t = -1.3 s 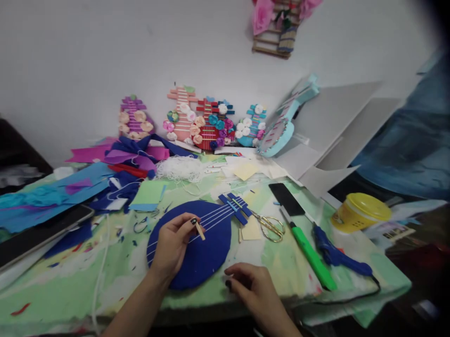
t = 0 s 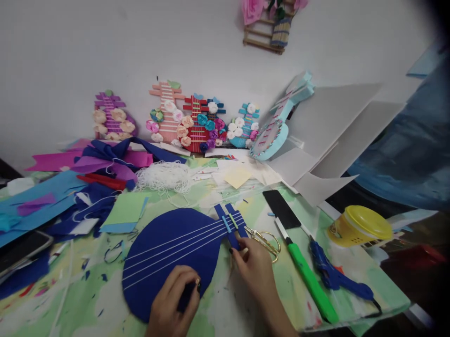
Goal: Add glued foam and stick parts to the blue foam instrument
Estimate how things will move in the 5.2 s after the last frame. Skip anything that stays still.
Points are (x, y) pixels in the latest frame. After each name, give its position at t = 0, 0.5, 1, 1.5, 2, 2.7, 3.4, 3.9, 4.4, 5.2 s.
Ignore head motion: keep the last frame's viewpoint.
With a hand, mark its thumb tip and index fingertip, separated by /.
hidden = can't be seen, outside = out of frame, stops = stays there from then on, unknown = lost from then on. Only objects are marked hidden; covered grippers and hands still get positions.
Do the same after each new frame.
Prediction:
small peach-colored stick: (198, 281) (210, 248) (230, 265) (223, 266) (221, 273) (198, 244) (198, 244) (199, 248) (199, 250) (200, 252)
gold-handled scissors: (264, 242) (264, 242) (264, 242) (264, 242) (264, 242) (257, 241) (265, 252) (227, 277) (223, 278) (220, 282)
left hand: (193, 287)/(199, 284) (202, 254)/(202, 248) (215, 288)/(227, 275) (225, 270)/(225, 252) (223, 289)/(227, 261) (206, 249)/(207, 235) (201, 241)/(201, 236) (205, 253)/(197, 247) (206, 256)/(195, 251) (206, 258)/(196, 252)
right hand: (236, 250)/(235, 244) (231, 264)/(224, 258) (229, 269)/(225, 264) (231, 270)/(223, 258) (228, 272)/(216, 269) (265, 250)/(265, 248) (254, 257)/(264, 253) (213, 298)/(233, 281) (207, 303)/(230, 287) (205, 300)/(229, 289)

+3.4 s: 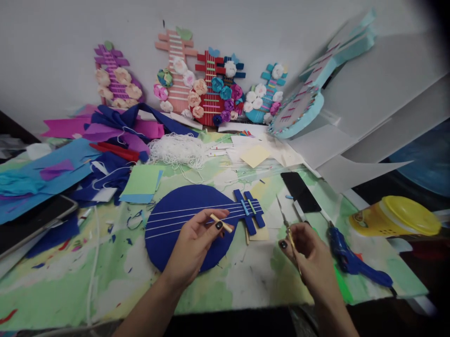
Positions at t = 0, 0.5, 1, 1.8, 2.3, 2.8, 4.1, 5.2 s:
small peach-colored stick: (221, 223) (223, 228) (222, 228) (223, 231) (225, 232) (225, 232) (224, 232) (226, 237)
gold-handled scissors: (290, 236) (249, 256) (246, 257) (243, 259) (243, 262) (243, 261) (246, 263) (249, 263)
left hand: (224, 220)/(224, 215) (229, 233)/(220, 225) (229, 236)/(217, 229) stops
right hand: (278, 240)/(288, 237) (236, 274)/(256, 260) (230, 277)/(253, 266) (228, 274)/(253, 268) (229, 275)/(253, 272) (227, 275)/(253, 272) (231, 275)/(257, 271) (232, 273)/(256, 275)

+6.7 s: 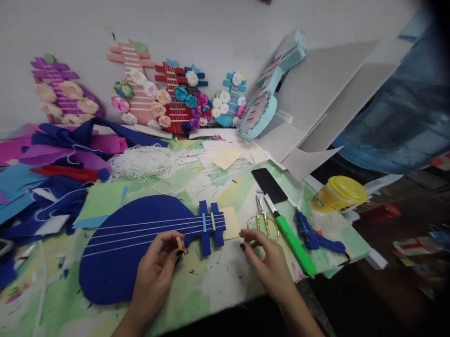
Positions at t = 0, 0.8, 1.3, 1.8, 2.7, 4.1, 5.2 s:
small peach-colored stick: (180, 244) (179, 241) (182, 243) (183, 243) (200, 239) (198, 225) (195, 227)
blue hot glue gun: (312, 239) (310, 235) hidden hidden (226, 224) (259, 217) (249, 239)
left hand: (182, 246)/(183, 239) (173, 252)/(188, 244) (182, 260)/(184, 240) (186, 249)/(185, 230) (197, 256)/(197, 231) (199, 230)/(202, 220) (197, 241)/(198, 211)
right hand: (247, 246)/(241, 233) (322, 246)/(314, 231) unknown

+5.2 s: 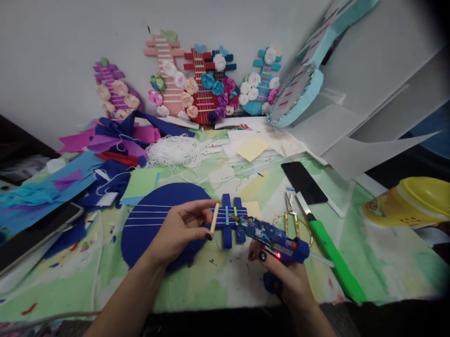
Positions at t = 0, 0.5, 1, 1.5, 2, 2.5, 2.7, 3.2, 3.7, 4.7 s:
small peach-colored stick: (214, 219) (209, 235) (205, 236) (203, 229) (204, 235) (206, 238) (206, 239) (205, 235) (205, 237) (206, 233)
blue hot glue gun: (274, 243) (267, 252) (264, 261) (261, 271) (262, 266) (264, 261) (265, 257) (267, 268) (267, 265) (265, 276)
left hand: (215, 234)/(218, 203) (209, 252)/(214, 214) (207, 254)/(210, 215) (203, 249)/(206, 211) (205, 253)/(209, 214) (206, 258)/(210, 216) (207, 260)/(210, 219) (208, 254)/(210, 214) stops
right hand: (260, 253)/(256, 251) (246, 262)/(244, 249) unknown

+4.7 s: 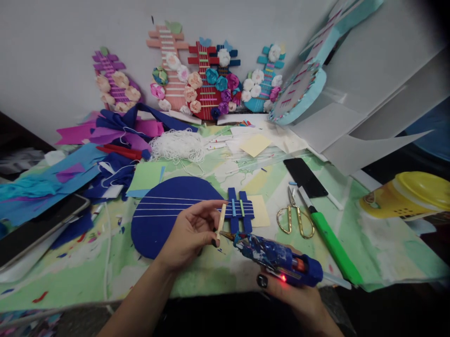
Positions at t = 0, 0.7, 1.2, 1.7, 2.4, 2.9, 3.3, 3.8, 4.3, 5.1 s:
small peach-colored stick: (221, 220) (215, 210) (225, 207) stops
blue hot glue gun: (278, 258) (364, 232) (352, 229) (350, 227) (351, 227) (350, 227) stops
left hand: (225, 238)/(227, 203) (213, 222)/(219, 198) (222, 213)/(227, 200) (222, 212)/(228, 200) stops
right hand: (261, 279)/(260, 244) (345, 240)/(357, 236) (349, 248)/(352, 232) stops

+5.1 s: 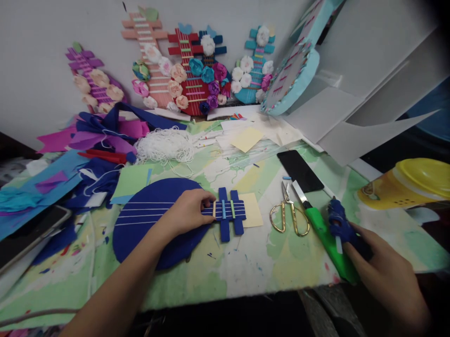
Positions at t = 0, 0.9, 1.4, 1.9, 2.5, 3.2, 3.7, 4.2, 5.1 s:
blue foam instrument with white strings: (171, 220) (171, 220) (171, 220) (171, 220) (170, 216) (176, 145) (189, 146) (192, 152) (191, 151)
small peach-colored stick: (214, 210) (215, 210) (214, 211) (214, 211) (209, 204) (167, 103) (179, 103) stops
blue hot glue gun: (341, 226) (339, 226) (346, 228) (350, 224) (384, 260) stops
left hand: (213, 216)/(217, 204) (212, 220)/(215, 212) (210, 218)/(216, 209) (211, 220)/(210, 213) (209, 218)/(211, 199) (170, 101)/(159, 99) (160, 104)/(172, 97) (165, 100)/(175, 99) (173, 102)/(177, 103)
right hand: (345, 244)/(346, 225) (343, 243)/(347, 225) (352, 244)/(351, 225) (359, 236)/(356, 222) (228, 273)/(222, 271) (207, 138)/(201, 132) (194, 105)/(193, 102) (194, 103)/(193, 102) (187, 103)/(190, 104)

